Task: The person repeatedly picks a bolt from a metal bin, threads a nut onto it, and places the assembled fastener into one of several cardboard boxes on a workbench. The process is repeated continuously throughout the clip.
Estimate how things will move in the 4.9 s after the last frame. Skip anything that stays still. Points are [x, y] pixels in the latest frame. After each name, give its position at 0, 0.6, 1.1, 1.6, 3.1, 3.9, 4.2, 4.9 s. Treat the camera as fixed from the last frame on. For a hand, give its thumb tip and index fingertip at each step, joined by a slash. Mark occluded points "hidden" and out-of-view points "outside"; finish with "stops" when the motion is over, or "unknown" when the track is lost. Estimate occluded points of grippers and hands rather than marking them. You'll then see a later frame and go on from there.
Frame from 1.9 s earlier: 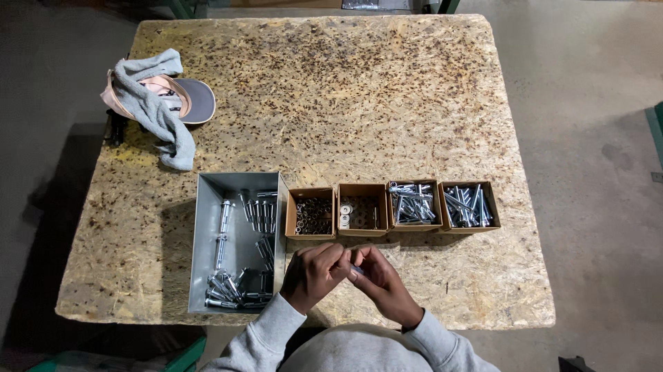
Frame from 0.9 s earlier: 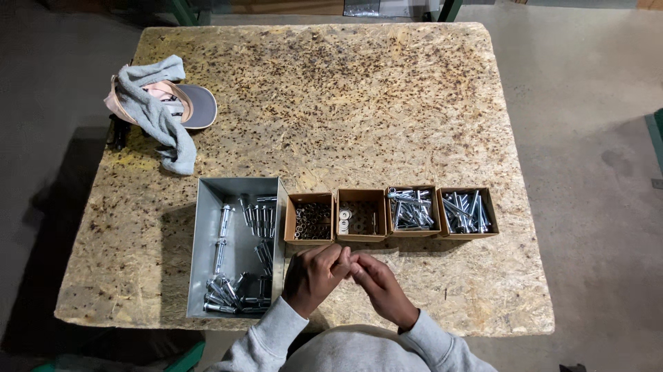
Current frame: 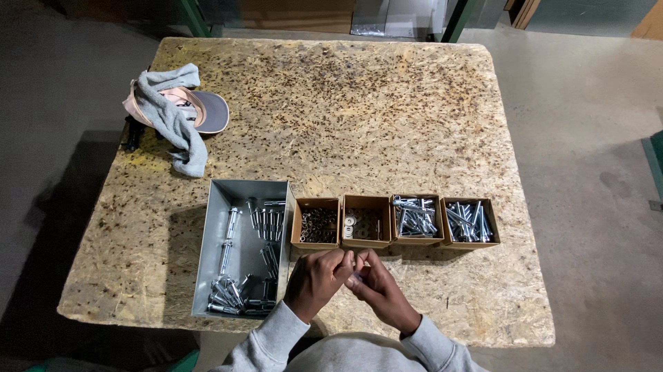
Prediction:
silver hex bolt: [355, 275] [355, 271] [354, 268] [355, 263] [418, 271] [435, 273] [441, 284] [479, 281]
left hand: [348, 256]/[336, 272] [350, 254]/[334, 273] [345, 246]/[331, 260] [349, 248]/[345, 252] [362, 222]/[366, 223] [415, 222]/[415, 212] [443, 276]/[446, 267] [433, 214]/[436, 210]
right hand: [345, 284]/[357, 274] [352, 273]/[339, 267] [349, 273]/[351, 265] [350, 269]/[353, 261] [415, 276]/[417, 274] [446, 271]/[436, 269] [441, 273]/[442, 268] [479, 280]/[476, 274]

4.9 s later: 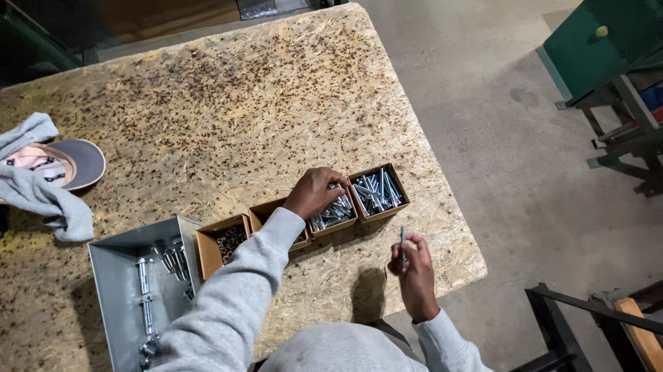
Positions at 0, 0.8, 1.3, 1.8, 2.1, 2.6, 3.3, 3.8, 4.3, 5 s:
silver hex bolt: [403, 246] [384, 193] stops
silver hex bolt: hidden hidden hidden [181, 282] [254, 287] [263, 287] [247, 277] [247, 271] [249, 267] [250, 266]
left hand: [347, 195]/[348, 190] [161, 299]/[138, 281] [181, 270]/[176, 253] [198, 282]/[185, 276] [255, 300]/[243, 282] [258, 281]/[253, 286] [236, 286]/[233, 268] [242, 274]/[233, 276] [244, 270]/[237, 256] [250, 269]/[251, 251]
right hand: [405, 243]/[401, 238] [392, 211]/[393, 199] [352, 245]/[351, 237] [294, 275]/[290, 274] [255, 286]/[239, 282] [268, 285]/[267, 298] [254, 280]/[246, 286] [255, 274]/[249, 282] stops

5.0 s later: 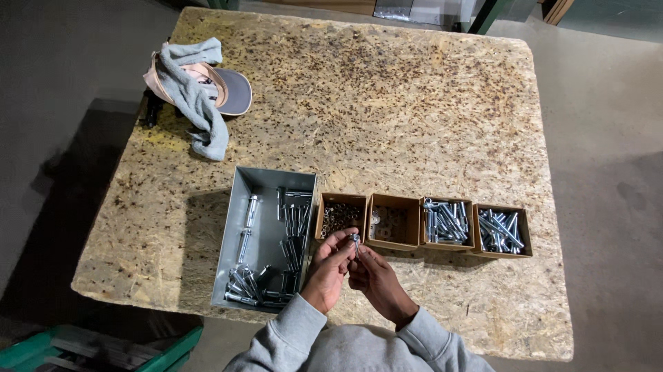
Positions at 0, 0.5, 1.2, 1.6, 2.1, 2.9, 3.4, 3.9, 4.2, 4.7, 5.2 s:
silver hex bolt: [355, 244] [357, 245] [407, 258] [428, 262] [422, 269] [436, 276] [439, 281] [487, 273] [527, 237] [512, 227] [512, 227]
silver hex bolt: [280, 204] [280, 204] [280, 204] [280, 204] [280, 204] [280, 204] [280, 204] [280, 204] [281, 207] [284, 213] [287, 220]
flat metal washer: hidden [357, 240] [405, 246] [423, 251] [416, 224] hidden hidden hidden hidden hidden hidden
left hand: [355, 247]/[358, 231] [354, 242]/[356, 231] [404, 248]/[407, 240] [423, 255]/[423, 244] [416, 226]/[418, 219] [388, 219]/[392, 224] [428, 273]/[427, 259] [438, 221]/[433, 197] [313, 213]/[313, 208] [267, 214]/[270, 203] [297, 230]/[290, 230]
right hand: [359, 249]/[356, 257] [360, 248]/[359, 258] [407, 257]/[398, 262] [425, 263]/[411, 260] [421, 267]/[406, 277] [434, 270]/[419, 281] [434, 273]/[424, 282] [478, 281]/[466, 268] [521, 244]/[529, 221] [452, 257]/[454, 241] [373, 276]/[362, 266]

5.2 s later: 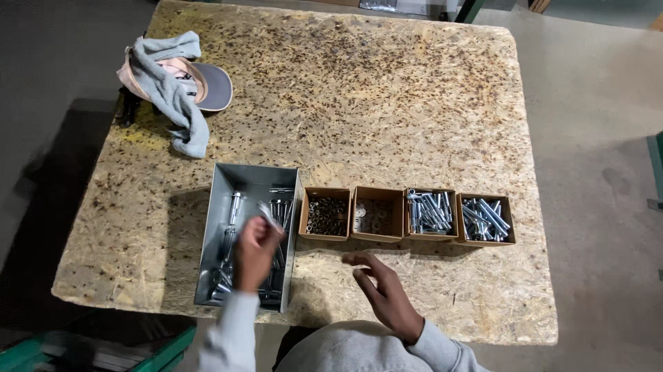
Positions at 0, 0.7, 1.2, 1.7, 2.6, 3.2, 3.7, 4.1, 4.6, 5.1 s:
silver hex bolt: [269, 217] [353, 269] [358, 281] [352, 273] [345, 258] [343, 248] [344, 247] [350, 239] [372, 253] [412, 268]
flat metal washer: hidden hidden hidden hidden [343, 258] [340, 246] [340, 246] [347, 237] [369, 250] [408, 256]
left hand: [280, 227]/[273, 227] [338, 267]/[346, 257] [355, 286]/[347, 276] [349, 265]/[338, 273] [340, 249]/[330, 260] [335, 243]/[336, 237] [337, 245]/[341, 233] [337, 231]/[337, 219] [372, 253]/[373, 247] [417, 259]/[419, 255]
right hand: [356, 270]/[345, 261] [357, 262]/[347, 284] [359, 272]/[352, 293] [357, 272]/[346, 294] [348, 262]/[340, 274] [346, 250]/[339, 263] [346, 249]/[337, 257] [351, 241]/[346, 247] [370, 251]/[356, 240] [424, 257]/[412, 255]

